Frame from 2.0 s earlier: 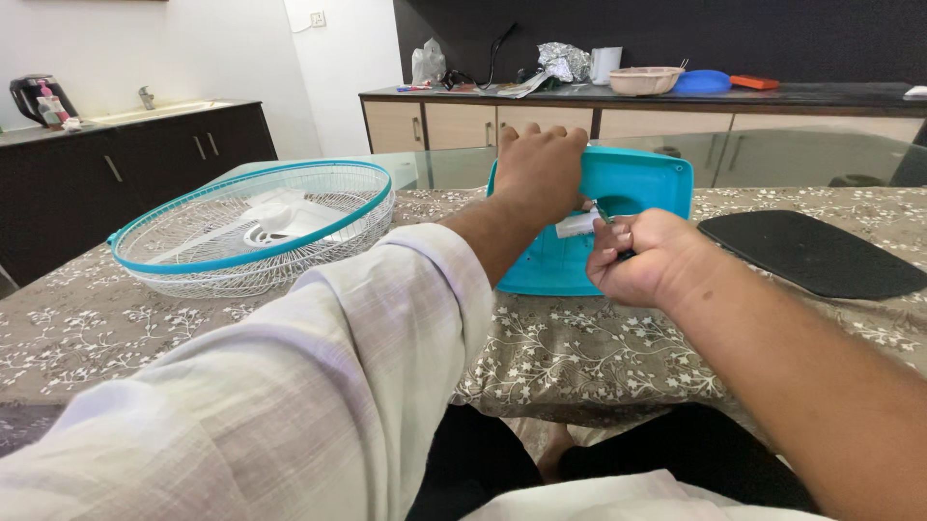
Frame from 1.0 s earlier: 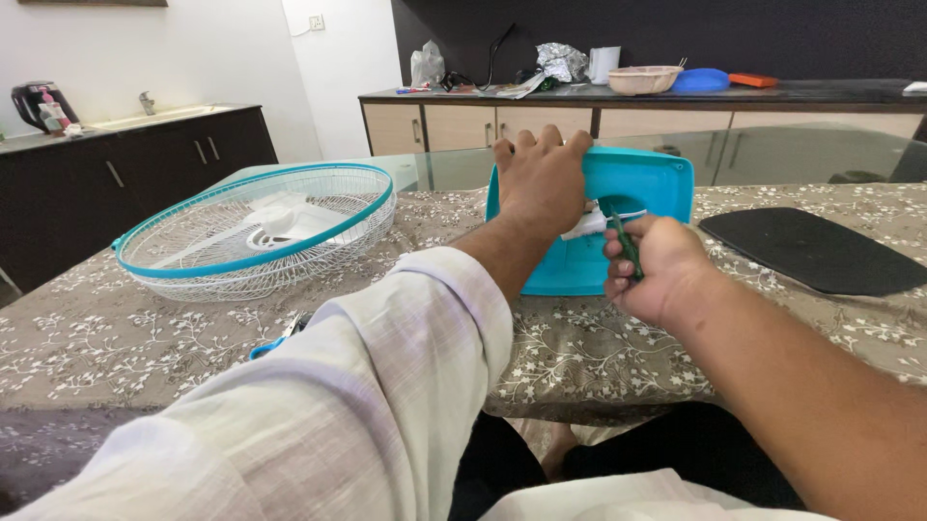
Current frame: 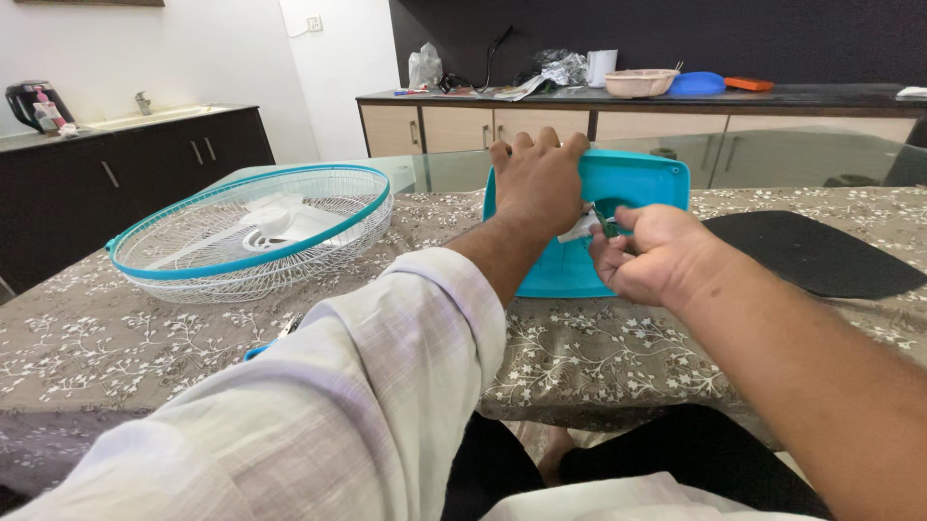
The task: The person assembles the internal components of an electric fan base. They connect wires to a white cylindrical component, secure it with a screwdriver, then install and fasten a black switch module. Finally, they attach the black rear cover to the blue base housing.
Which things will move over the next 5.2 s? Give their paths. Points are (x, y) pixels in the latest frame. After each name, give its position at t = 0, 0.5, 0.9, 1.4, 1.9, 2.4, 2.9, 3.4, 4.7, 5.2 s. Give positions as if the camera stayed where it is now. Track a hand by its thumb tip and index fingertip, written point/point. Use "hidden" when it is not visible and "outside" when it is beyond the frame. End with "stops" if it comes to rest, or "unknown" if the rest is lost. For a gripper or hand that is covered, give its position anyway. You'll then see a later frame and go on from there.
green screwdriver: (604, 224) (603, 220) (609, 231) (626, 242) (607, 240) stops
right hand: (621, 218)/(610, 232) (619, 231)/(620, 226) (604, 215)/(606, 225) (627, 220)/(608, 224) (606, 227)/(595, 226) stops

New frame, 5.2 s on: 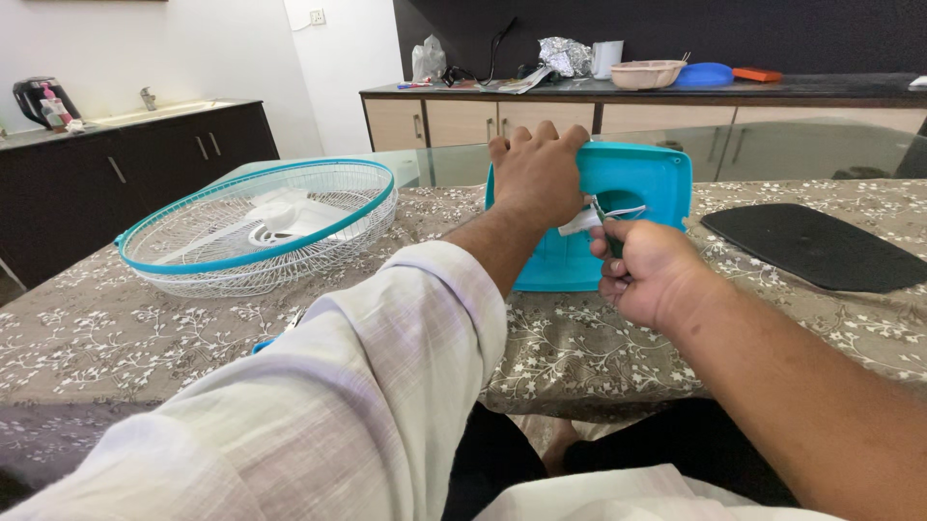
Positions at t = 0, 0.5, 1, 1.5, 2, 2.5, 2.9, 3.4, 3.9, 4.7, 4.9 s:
green screwdriver: (610, 239) (610, 238) (611, 224) (609, 218) (605, 213) (625, 227) (631, 213) (627, 207) (652, 235) (628, 297) (624, 296)
white cylindrical capacitor: (581, 220) (581, 220) (581, 220) (581, 220) (581, 220) (581, 220) (614, 216) (600, 219) (593, 212) (602, 222) (608, 226)
left hand: (584, 201)/(581, 139) (581, 199)/(581, 140) (581, 200)/(582, 140) (582, 203)/(583, 139) (580, 206)/(585, 137) (580, 186)/(586, 147) (619, 228)/(586, 191) (591, 241)/(593, 207) (588, 226)/(569, 214) (588, 241)/(562, 204) (584, 245)/(563, 209)
right hand: (606, 224)/(599, 230) (606, 221)/(598, 230) (613, 210)/(617, 217) (610, 195)/(609, 212) (606, 218)/(600, 217) (624, 214)/(619, 225) (635, 221)/(643, 228) (632, 209)/(649, 222) (656, 243)/(662, 250) (624, 305)/(631, 295) (624, 308)/(633, 297)

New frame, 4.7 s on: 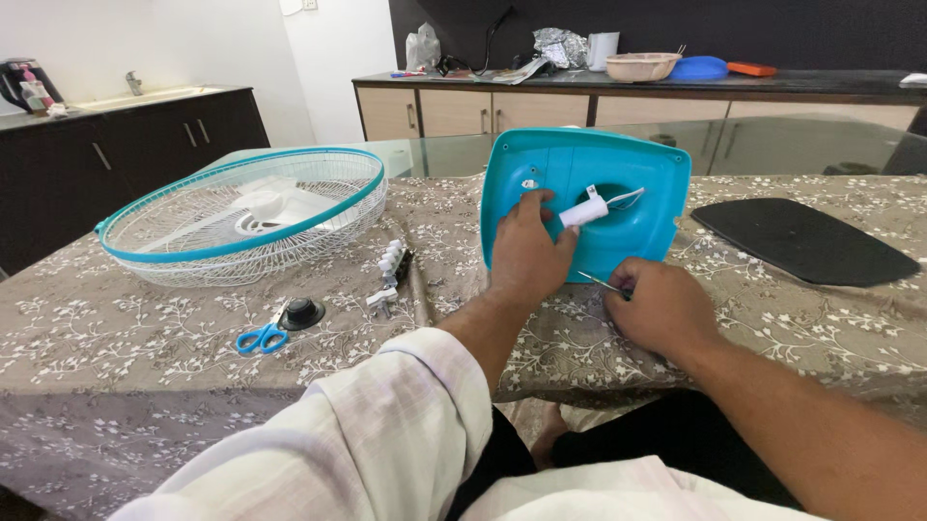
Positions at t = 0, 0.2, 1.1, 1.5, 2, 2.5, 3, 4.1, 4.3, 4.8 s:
teal fan base housing: (584, 205) (584, 205) (584, 205) (584, 205) (584, 205) (584, 205) (584, 205) (622, 212) stops
green screwdriver: (611, 287) (607, 286) (476, 217) hidden hidden hidden (360, 284) stops
black switch module with white buttons: (395, 262) (395, 262) (395, 262) (395, 262) (391, 262) (388, 230) (574, 248) (606, 264) (602, 252) (573, 212)
left hand: (572, 231)/(548, 194) (569, 236)/(548, 199) (430, 239)/(442, 239) (356, 279)/(349, 270) (387, 277)/(363, 281) (381, 236)/(372, 256) (554, 256)/(569, 290) (529, 262)/(516, 243) (531, 261)/(514, 225) (521, 260)/(511, 224)
right hand: (607, 295)/(615, 286) (607, 298)/(616, 288) (595, 276)/(615, 263) (594, 273)/(612, 296) (591, 278)/(610, 292) (605, 282)/(623, 286) (595, 286)/(601, 266) (589, 289)/(619, 282) (585, 275)/(599, 276) (556, 218)/(581, 221)

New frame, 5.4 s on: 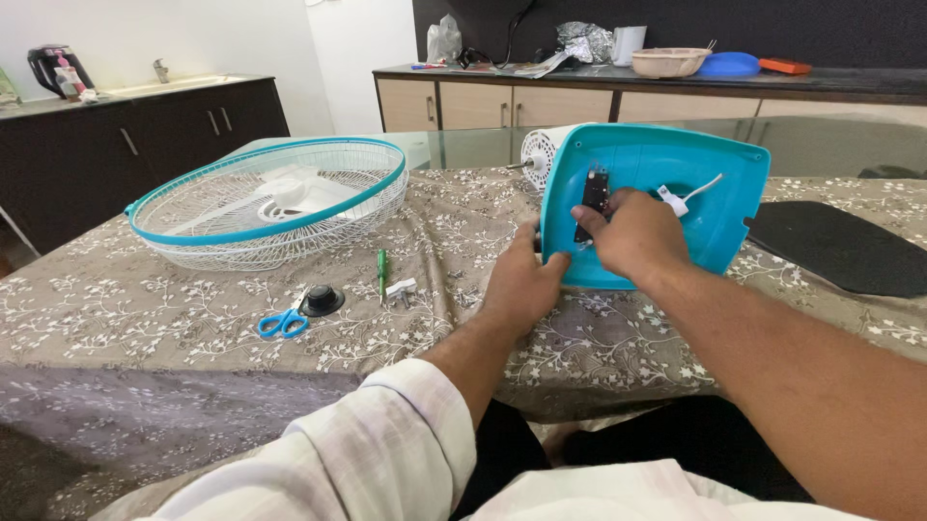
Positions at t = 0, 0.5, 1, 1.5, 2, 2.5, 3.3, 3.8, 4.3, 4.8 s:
left hand: (562, 255)/(541, 223) (579, 259)/(534, 240) (581, 256)/(532, 241) (581, 255)/(532, 240) (580, 256)/(531, 242) (578, 255)/(530, 242) (579, 257)/(529, 244) (577, 257)/(532, 242) (573, 255)/(530, 234) (572, 254)/(529, 232)
right hand: (576, 212)/(607, 222) (578, 226)/(605, 220) (580, 202)/(609, 159) (582, 182)/(589, 169) (585, 178)/(600, 170) (587, 201)/(613, 171) (592, 199)/(607, 177) (589, 248)/(610, 193) (579, 275)/(604, 223) (575, 276)/(606, 223)

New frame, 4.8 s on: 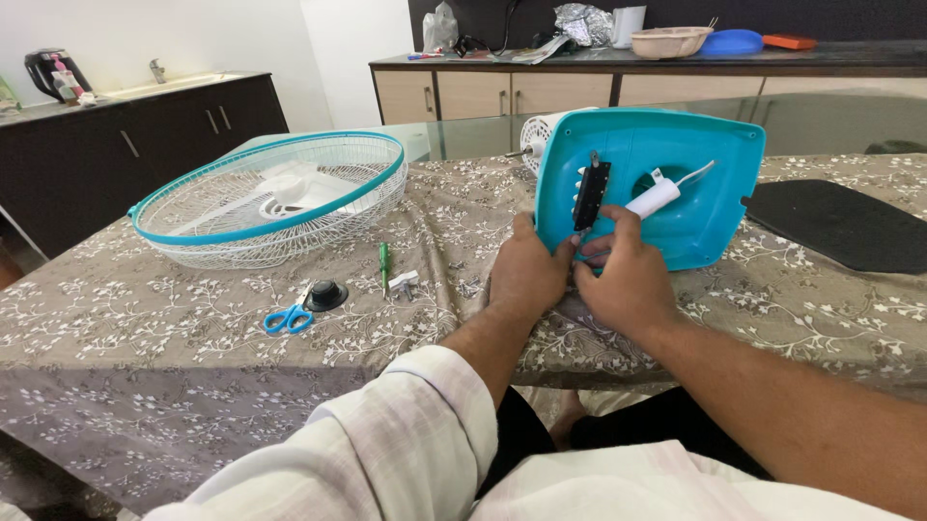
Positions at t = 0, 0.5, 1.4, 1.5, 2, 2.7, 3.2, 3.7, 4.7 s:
left hand: (573, 241)/(530, 221) (528, 234)/(508, 205) (480, 291)/(470, 298) (479, 290)/(467, 295) (476, 277)/(467, 270) (518, 271)/(514, 279) (461, 294)/(467, 288) (469, 278)/(460, 274) (389, 264)/(362, 263)
right hand: (577, 263)/(607, 209) (571, 265)/(577, 258) (557, 282)/(569, 280) (557, 281)/(568, 279) (558, 278)/(569, 275) (555, 277)/(558, 267) (559, 272)/(562, 266) (563, 269)/(575, 253) (578, 254)/(583, 248)

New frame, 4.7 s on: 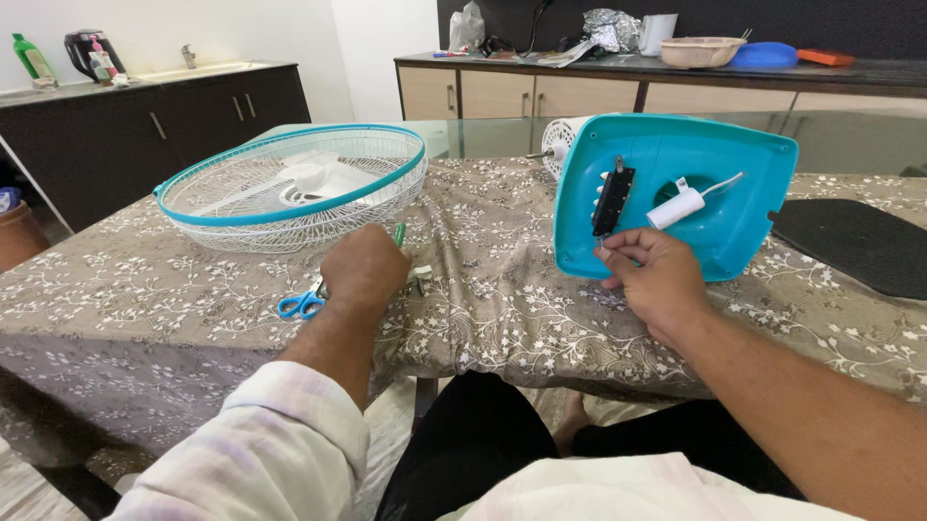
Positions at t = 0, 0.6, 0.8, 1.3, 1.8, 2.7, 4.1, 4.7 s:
green screwdriver: (400, 240) (498, 204) (525, 209) (553, 220) (603, 292) (579, 299) stops
left hand: (408, 256)/(382, 254) (497, 226)/(500, 224) (529, 229)/(536, 222) (546, 243)/(538, 234) (584, 299)/(575, 295) (513, 249)/(515, 240) (452, 253)/(447, 254) (592, 240)/(580, 256)
right hand: (599, 255)/(604, 250) (604, 249)/(608, 250) (606, 247)/(602, 248) (607, 249)/(601, 249) (628, 235)/(626, 239) (583, 272)/(595, 277) (583, 271)/(596, 272) (591, 260)/(590, 243)

